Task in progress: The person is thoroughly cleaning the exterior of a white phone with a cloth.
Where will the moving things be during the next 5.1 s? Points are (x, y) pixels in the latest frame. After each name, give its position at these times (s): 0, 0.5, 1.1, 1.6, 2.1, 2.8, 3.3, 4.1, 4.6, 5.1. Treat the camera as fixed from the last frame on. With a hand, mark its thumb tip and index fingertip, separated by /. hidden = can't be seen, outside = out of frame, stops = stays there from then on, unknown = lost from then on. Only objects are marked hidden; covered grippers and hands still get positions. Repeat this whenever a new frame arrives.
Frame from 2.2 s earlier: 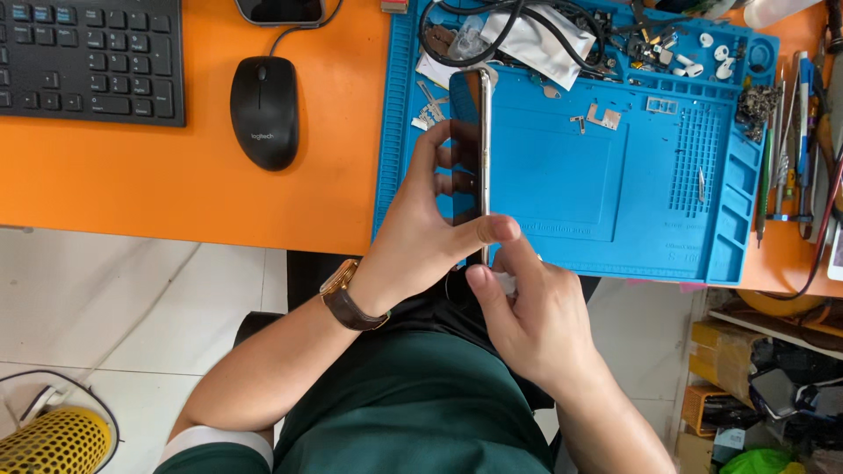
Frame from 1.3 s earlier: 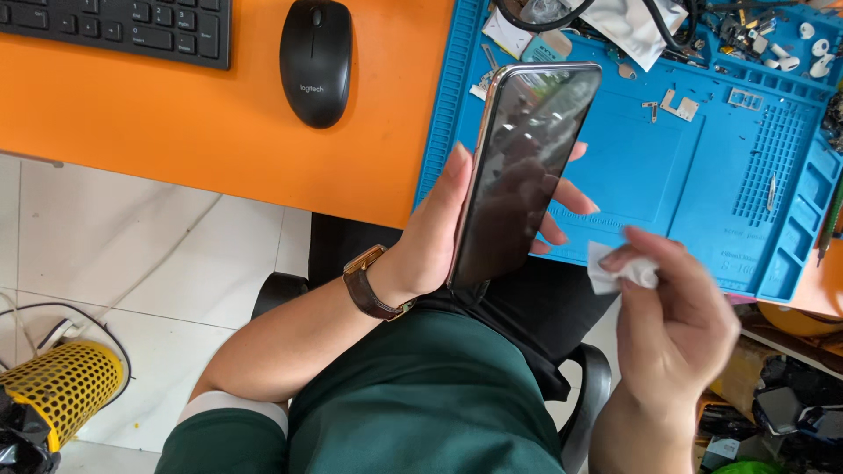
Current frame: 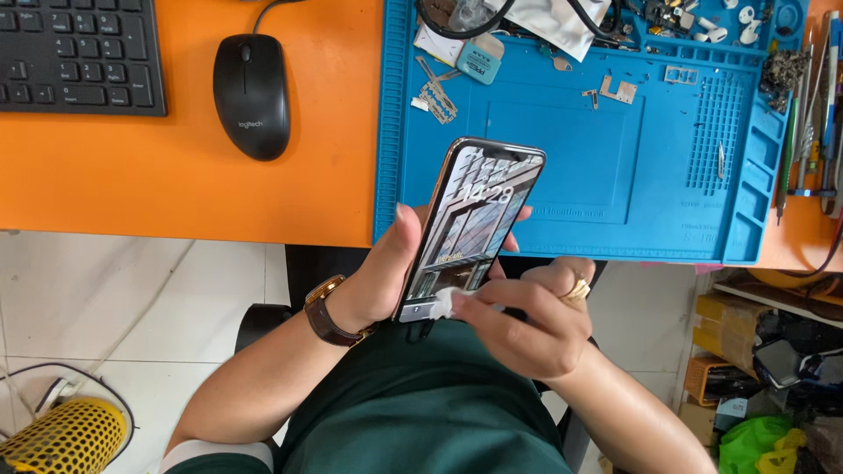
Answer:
gold-edged smartphone: (469, 229) (492, 277) (425, 241) (344, 176) (350, 199) (320, 188) (396, 217) (727, 360) (725, 289) outside
small white cleaning cloth: (445, 304) (607, 169) (727, 183) (497, 159) hidden hidden hidden hidden hidden hidden
black charging cable: (416, 333) (430, 351) (445, 353) (371, 297) (349, 303) (334, 298) (435, 300) (611, 409) (625, 357) (740, 361)
left hand: (403, 221)/(508, 197) (447, 274)/(530, 248) (383, 221)/(495, 226) (274, 165)/(407, 142) (302, 171)/(420, 204) (297, 183)/(430, 179) (355, 209)/(454, 193) (673, 286)/(755, 346) (670, 211)/(755, 266) (559, 256)/(561, 147)
right hand: (481, 291)/(460, 306) (616, 181)/(632, 181) (740, 182)/(746, 189) (508, 166)/(514, 172) outside unknown

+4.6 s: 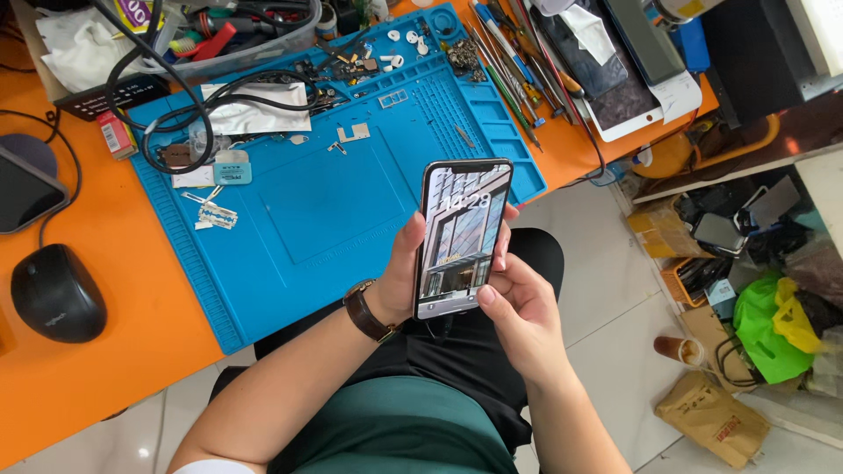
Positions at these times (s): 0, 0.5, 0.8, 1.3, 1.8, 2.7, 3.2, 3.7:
gold-edged smartphone: (460, 240) (640, 136) (680, 73) (655, 22) (625, 23) stops
black charging cable: (444, 329) (604, 268) (615, 211) (695, 108) (692, 109) stops
printed repair receipt: (553, 4) (553, 4) (553, 4) (553, 4) (553, 4) (361, 238) (311, 222) (312, 234)
left hand: (406, 204)/(508, 203) (328, 286)/(287, 209) (235, 304)/(179, 267) (249, 332)/(215, 306) (232, 326)/(210, 307) (279, 295)/(320, 243) (131, 235)/(117, 157) (92, 244)/(59, 148)
right hand: (477, 287)/(469, 277) (655, 186)/(648, 167) (713, 100)/(696, 92) (711, 38)/(708, 31) (699, 53)/(697, 84) (385, 247)/(390, 211) (340, 271)/(326, 236) (336, 272)/(328, 237)

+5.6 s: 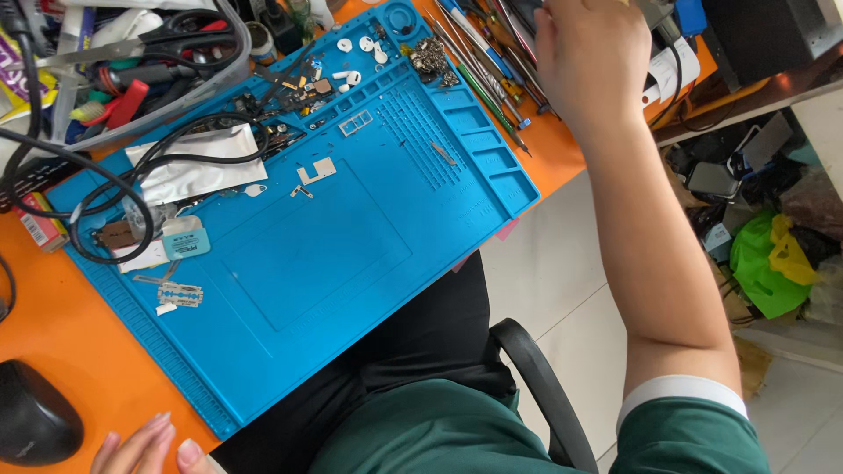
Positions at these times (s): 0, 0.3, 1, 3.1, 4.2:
black smartphone with wreath wallpaper: (526, 16) (563, 38) (575, 22) outside (105, 431)
right hand: (548, 22)/(556, 24) (542, 51)/(574, 15) (570, 49)/outside unknown

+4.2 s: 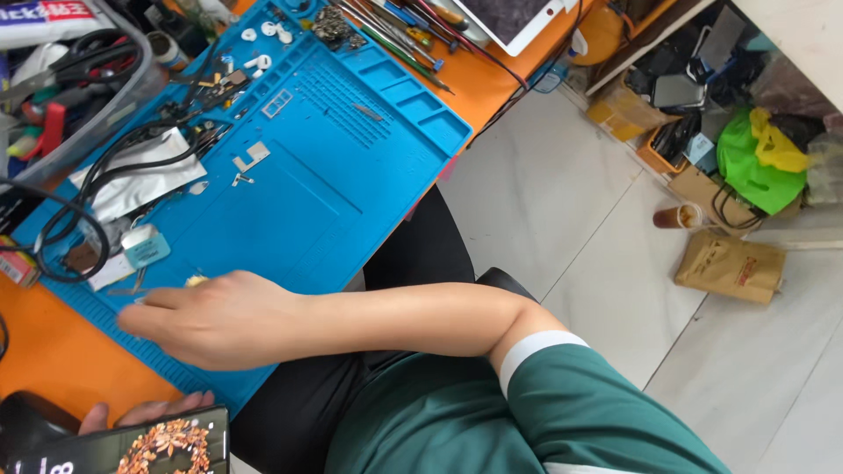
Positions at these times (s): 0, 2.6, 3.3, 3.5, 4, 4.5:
black smartphone with wreath wallpaper: (132, 448) hidden outside (132, 473) (109, 465) outside
tiny white scrap: hidden (459, 230) (484, 155) (501, 143) (192, 271) (95, 208)
right hand: (148, 335)/(149, 335) (458, 243)/(450, 205) (496, 160)/(484, 158) (511, 145)/(498, 148) (205, 266)/(200, 267) (85, 236)/(101, 235)

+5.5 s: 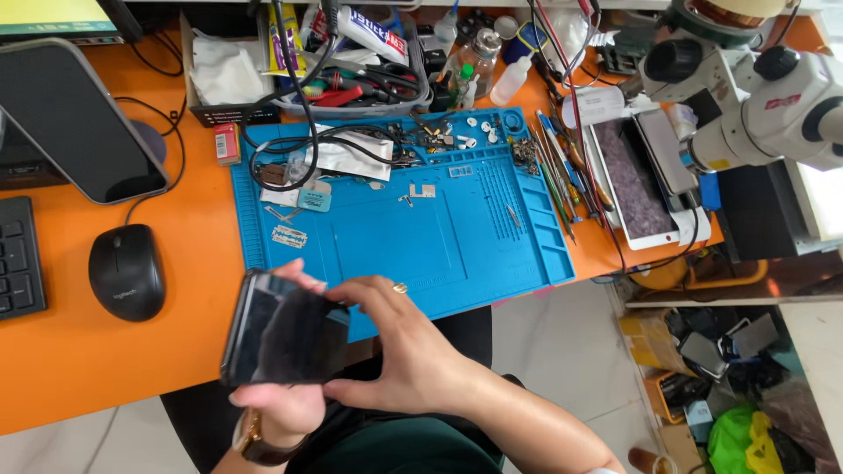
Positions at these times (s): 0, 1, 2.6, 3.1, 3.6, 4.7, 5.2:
black smartphone with wreath wallpaper: (287, 332) (409, 273) (377, 290) stops
left hand: (235, 404)/(297, 278) outside outside outside outside outside outside
right hand: (329, 394)/(329, 305) (459, 295)/(431, 232) unknown

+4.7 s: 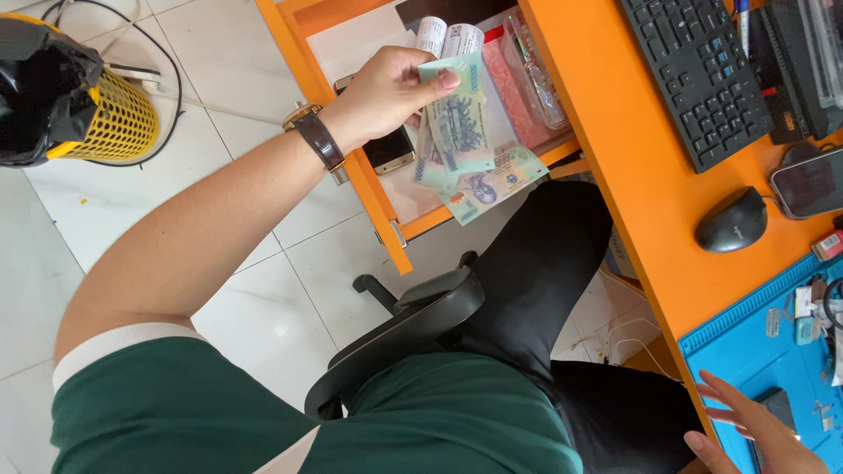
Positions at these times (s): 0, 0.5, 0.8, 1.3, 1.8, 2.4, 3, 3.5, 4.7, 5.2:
blue-green 500,000 banknote: (457, 112) (428, 80) (420, 27) outside outside outside (448, 115) (397, 146) (446, 87) (427, 107)
greenish banknote: (432, 158) (456, 120) (445, 123) (445, 123) (445, 123) (445, 123) (445, 123) (380, 153) (410, 117) hidden
pale portrait banknote: (493, 183) (473, 175) (459, 179) (460, 188) (460, 188) (460, 188) (460, 188) hidden hidden hidden
left hand: (456, 85)/(452, 99) (440, 67)/(431, 72) (408, 46)/(414, 40) outside outside outside (484, 7)/(462, 24) (479, 30)/(473, 28) (407, 87)/(379, 78) (398, 68)/(386, 69)
right hand: (683, 433)/(699, 375) (528, 290)/(526, 242) (480, 217)/(475, 177) outside outside outside (448, 139)/(456, 145) (413, 180)/(430, 166) (431, 163)/(430, 129) (428, 170)/(433, 159)

